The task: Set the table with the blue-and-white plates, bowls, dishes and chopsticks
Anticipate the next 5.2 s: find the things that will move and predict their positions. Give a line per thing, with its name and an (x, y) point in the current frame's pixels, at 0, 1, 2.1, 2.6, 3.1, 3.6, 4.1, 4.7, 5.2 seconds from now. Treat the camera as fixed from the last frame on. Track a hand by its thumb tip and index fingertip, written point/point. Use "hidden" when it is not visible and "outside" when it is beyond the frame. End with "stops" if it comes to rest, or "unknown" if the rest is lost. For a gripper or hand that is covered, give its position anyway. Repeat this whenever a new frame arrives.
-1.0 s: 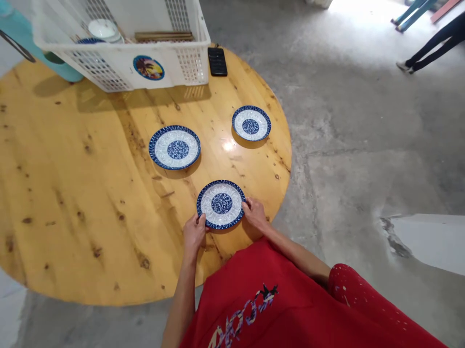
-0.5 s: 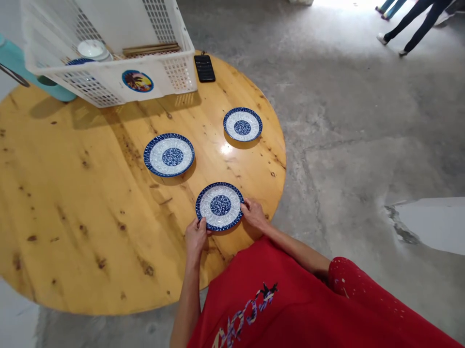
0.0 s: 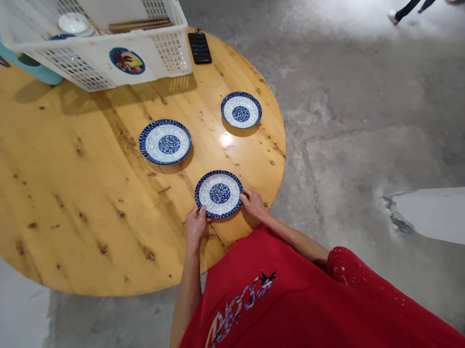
blue-and-white plate: (166, 142) (166, 142) (166, 142) (167, 143) (169, 143) (162, 131) (178, 199) (138, 314) (117, 295)
left hand: (206, 207)/(208, 211) (199, 216)/(203, 219) (160, 183)/(167, 189) (150, 156)/(149, 162) unknown
right hand: (241, 195)/(242, 201) (254, 203)/(253, 209) (223, 153)/(223, 157) (185, 135)/(195, 138) (187, 138)/(194, 139) (191, 133)/(194, 136) (201, 187)/(212, 190) (169, 298)/(180, 298) (148, 284)/(160, 285)

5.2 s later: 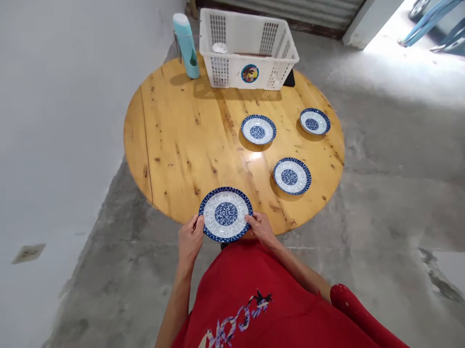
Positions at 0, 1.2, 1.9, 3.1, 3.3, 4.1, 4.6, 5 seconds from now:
blue-and-white plate: (226, 214) (191, 176) (198, 174) (200, 179) (204, 181) stops
left hand: (202, 221)/(201, 229) (176, 165)/(174, 174) (181, 166)/(177, 171) (184, 171)/(179, 176) (187, 173)/(183, 177) (189, 175)/(188, 180) (184, 175)/(185, 181) (184, 176)/(185, 182)
right hand: (244, 216)/(246, 223) (204, 189)/(202, 197) (207, 191)/(204, 195) (213, 196)/(208, 200) (217, 197)/(212, 201) (223, 197)/(217, 204) (225, 201)/(220, 208) (222, 200)/(218, 206)

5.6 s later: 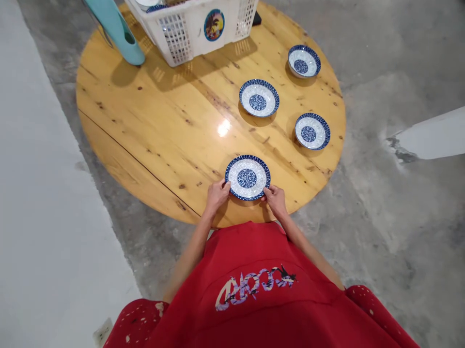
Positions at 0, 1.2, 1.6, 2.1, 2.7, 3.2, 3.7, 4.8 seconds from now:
blue-and-white plate: (259, 99) (259, 99) (259, 99) (259, 99) (259, 99) (259, 99) (259, 99) (197, 112)
left hand: (230, 182)/(228, 191) (203, 192)/(207, 194) (232, 187)/(231, 190) (235, 186)/(232, 188) (232, 185)/(230, 190) (222, 182)/(221, 186) (217, 189)/(215, 193) (163, 138)/(170, 142)
right hand: (264, 188)/(264, 193) (280, 202)/(277, 206) (259, 192)/(258, 196) (258, 192)/(257, 194) (270, 189)/(267, 193) (291, 167)/(289, 170) (286, 158)/(286, 161) (214, 123)/(213, 124)

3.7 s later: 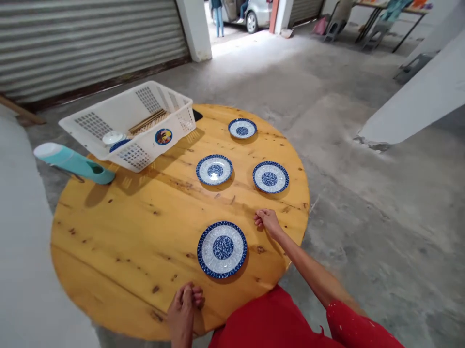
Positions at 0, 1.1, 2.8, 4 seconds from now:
blue-and-white plate: (214, 170) (163, 204) (117, 231) (120, 236)
left hand: (191, 284)/(194, 285) (131, 245)/(141, 244) (102, 248)/(107, 254) unknown
right hand: (257, 212)/(257, 216) (181, 207)/(179, 208) (145, 247)/(146, 253) (285, 342)/(282, 338)

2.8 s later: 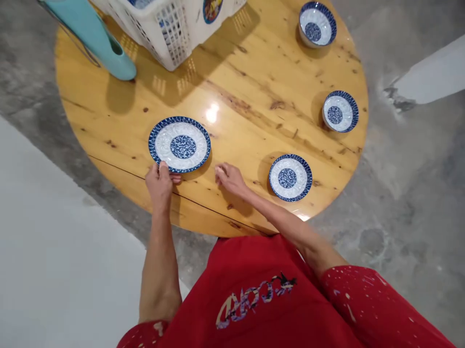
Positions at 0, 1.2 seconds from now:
blue-and-white plate: (180, 145) (199, 149)
right hand: (215, 167)/(215, 173) (325, 237)/(318, 236)

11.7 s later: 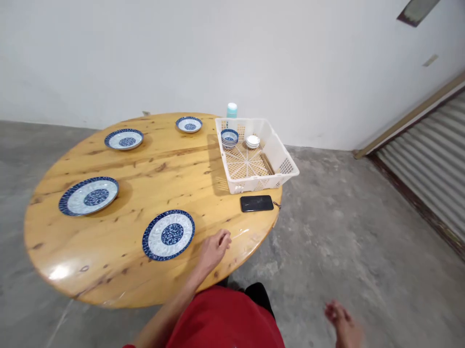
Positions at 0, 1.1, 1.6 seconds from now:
right hand: (341, 284)/(333, 287) (238, 135)/(240, 136) (233, 143)/(233, 141)

